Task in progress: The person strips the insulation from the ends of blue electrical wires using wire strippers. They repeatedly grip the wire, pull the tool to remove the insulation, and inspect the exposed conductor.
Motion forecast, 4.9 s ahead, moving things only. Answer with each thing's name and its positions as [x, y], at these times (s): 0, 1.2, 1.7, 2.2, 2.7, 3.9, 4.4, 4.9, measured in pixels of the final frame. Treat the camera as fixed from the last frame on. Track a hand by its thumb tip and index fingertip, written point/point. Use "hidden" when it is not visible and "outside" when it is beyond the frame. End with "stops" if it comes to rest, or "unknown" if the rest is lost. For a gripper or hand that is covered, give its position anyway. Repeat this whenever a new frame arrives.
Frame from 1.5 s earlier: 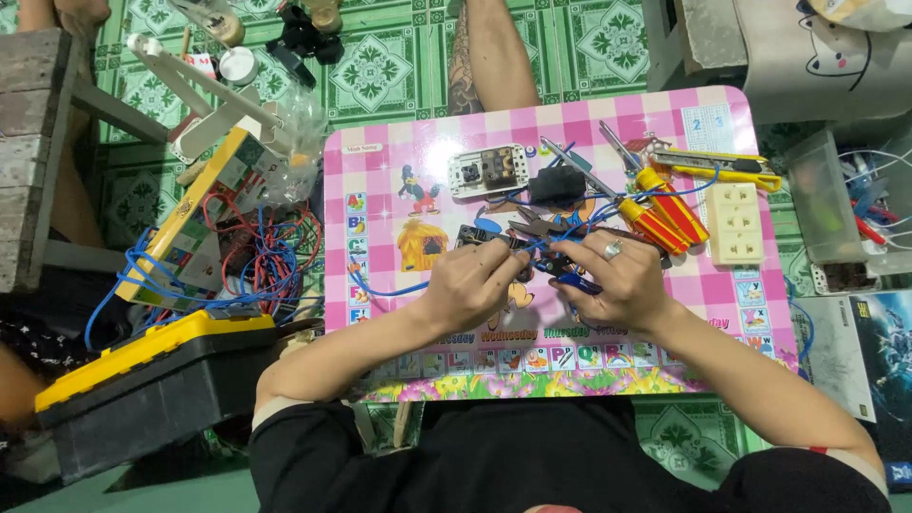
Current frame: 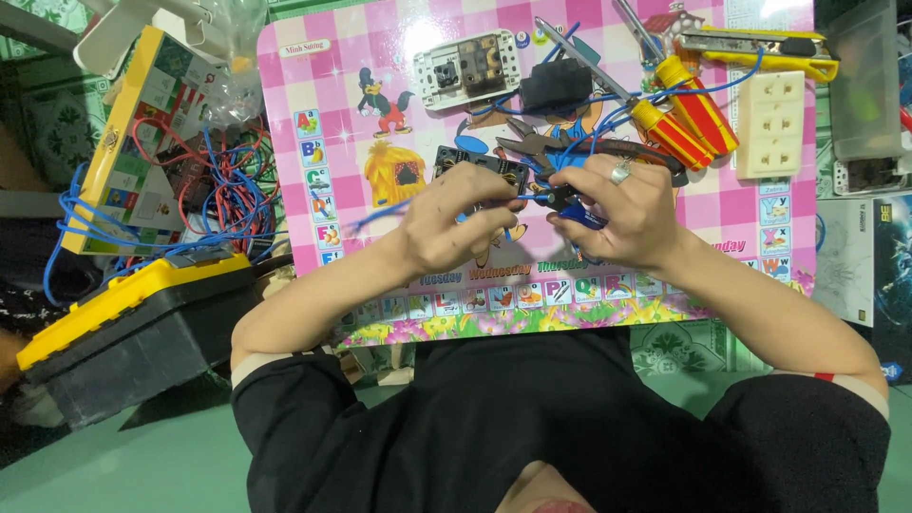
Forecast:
blue two-strand wire: [410, 204] [399, 189] [389, 201] [375, 213] [385, 186] [410, 158] [417, 152] [420, 151]
left hand: [512, 211]/[520, 220] [500, 187]/[505, 203] [514, 197]/[509, 207] [510, 209]/[517, 205] [512, 202]/[509, 202] [538, 197]/[520, 180] [543, 204]/[500, 207] [534, 201]/[489, 212]
right hand: [548, 223]/[550, 177] [554, 227]/[553, 177] [552, 223]/[551, 186] [562, 214]/[564, 168] [563, 216]/[559, 171] [553, 211]/[561, 175] [552, 214]/[547, 193] [557, 224]/[542, 217]

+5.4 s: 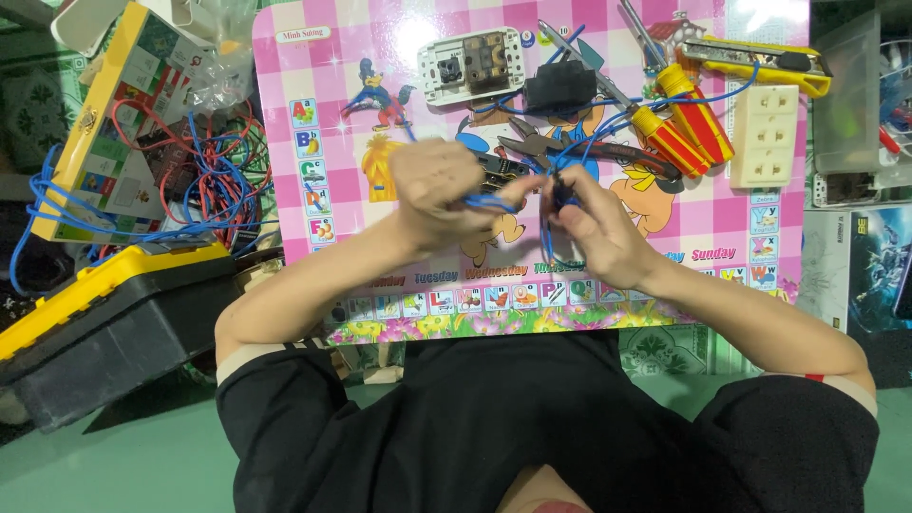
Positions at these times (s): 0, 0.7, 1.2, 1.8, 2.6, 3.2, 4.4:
blue-handled wire stripper: [561, 194] [590, 177] [575, 189] [577, 193] [574, 191] [575, 196] [573, 205]
blue two-strand wire: [413, 140] [403, 132] [398, 169] [406, 166] [408, 166] [411, 154] [391, 195]
left hand: [527, 184]/[468, 206] [507, 141]/[506, 134] [528, 177]/[516, 174] [528, 183]/[525, 183] [540, 177]/[538, 158] [520, 186]/[526, 184] [534, 203]/[535, 206]
right hand: [563, 212]/[542, 209] [568, 180]/[585, 131] [556, 208]/[557, 174] [557, 210]/[558, 177] [556, 199]/[556, 182] [551, 201]/[545, 184] [548, 225]/[553, 186]

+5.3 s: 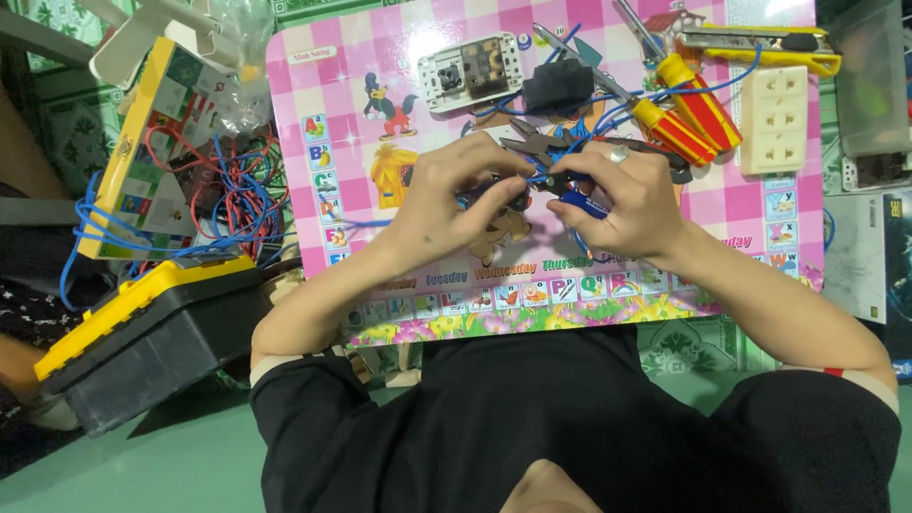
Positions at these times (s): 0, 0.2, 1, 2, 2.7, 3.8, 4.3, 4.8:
blue two-strand wire: [390, 222] [408, 250] [408, 198] [416, 175] [398, 202] [390, 201] [389, 181] [390, 154]
left hand: [525, 180]/[531, 166] [521, 200]/[532, 214] [516, 177]/[522, 172] [503, 187]/[522, 190] [523, 191]/[520, 191] [519, 182]/[512, 192] [521, 178]/[516, 187] [520, 182]/[520, 191]

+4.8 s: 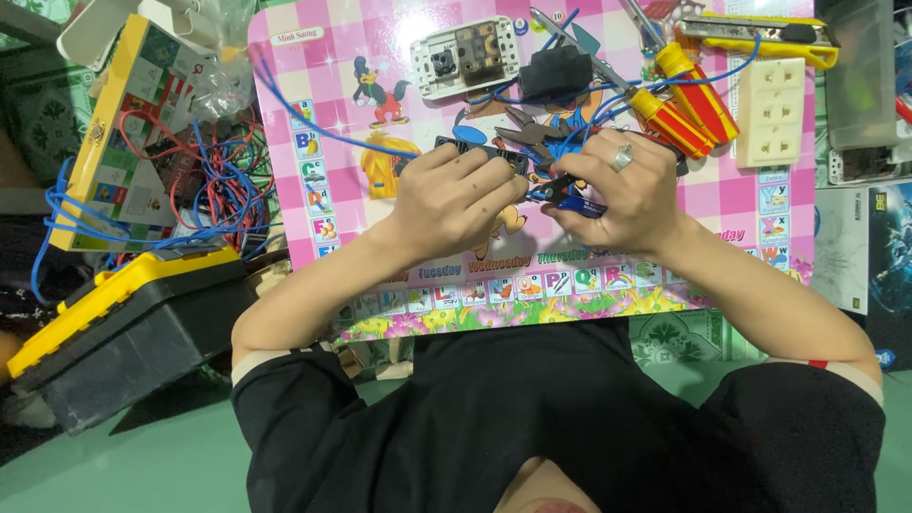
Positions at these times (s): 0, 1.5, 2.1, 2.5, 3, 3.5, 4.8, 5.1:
blue-handled wire stripper: [570, 194] [562, 176] [590, 149] [588, 146] [575, 144] stops
blue two-strand wire: [385, 150] [403, 125] [386, 132] [386, 166] [408, 166] [542, 63] [450, 113] [435, 133]
left hand: [520, 181]/[519, 190] [526, 168]/[460, 189] [490, 122]/[506, 115] [502, 133]/[516, 134] [528, 177]/[539, 173] [428, 54]/[469, 40] [352, 84]/[357, 71] [358, 66]/[368, 55]
right hand: [544, 213]/[554, 169] [561, 205]/[546, 193] [573, 158]/[592, 107] [575, 152]/[585, 108] [550, 184]/[548, 189] [658, 85]/[671, 87] [584, 175]/[585, 169] [589, 176]/[589, 181]

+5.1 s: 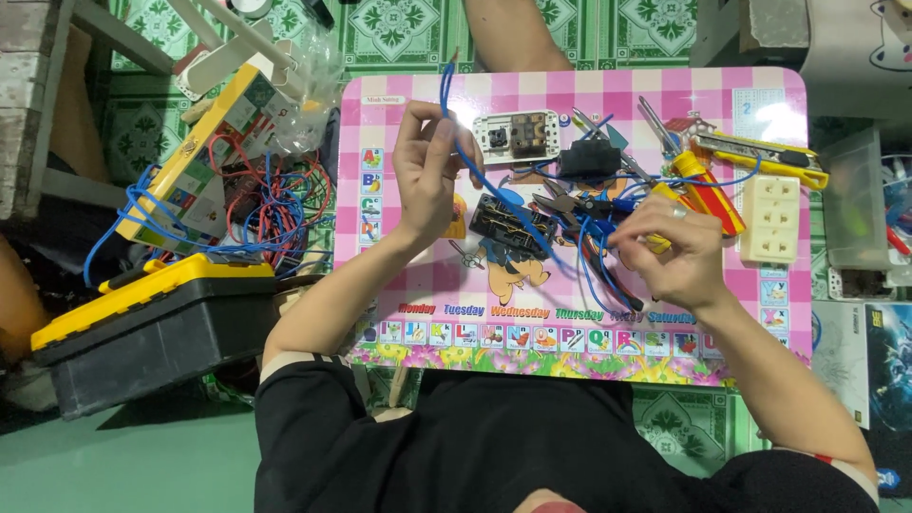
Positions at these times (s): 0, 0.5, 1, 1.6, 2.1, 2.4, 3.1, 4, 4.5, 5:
blue-handled wire stripper: [596, 214] [611, 215] [629, 221] [628, 224] [621, 223] [611, 234] [608, 236] [606, 232] [604, 234] [598, 241]
blue two-strand wire: [492, 185] [494, 209] [488, 225] [485, 252] [448, 282] [560, 219] [565, 225] [565, 223] [559, 230] [493, 280]
left hand: [443, 126]/[452, 120] [521, 164]/[532, 164] [526, 180]/[545, 170] [546, 204]/[559, 204] [550, 210]/[559, 211] [551, 216]/[561, 217] [555, 223]/[567, 226] [557, 222]/[565, 224] [560, 219]/[568, 222] [555, 227]/[561, 238]
right hand: [613, 241]/[613, 246] [623, 219]/[624, 199] [623, 236]/[624, 192] [623, 233]/[610, 200] [608, 236]/[608, 194] [588, 245]/[595, 204] [587, 245]/[591, 206] [584, 240]/[594, 205] [586, 245]/[602, 221] [581, 244]/[596, 234]

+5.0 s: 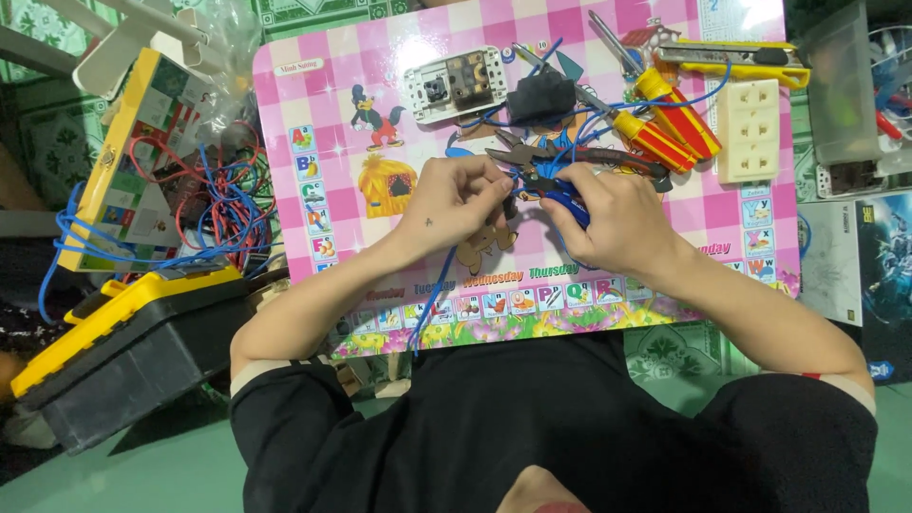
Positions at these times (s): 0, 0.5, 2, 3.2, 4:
right hand: [543, 199]/[558, 183] [545, 194]/[559, 199] [553, 183]/[565, 189] stops

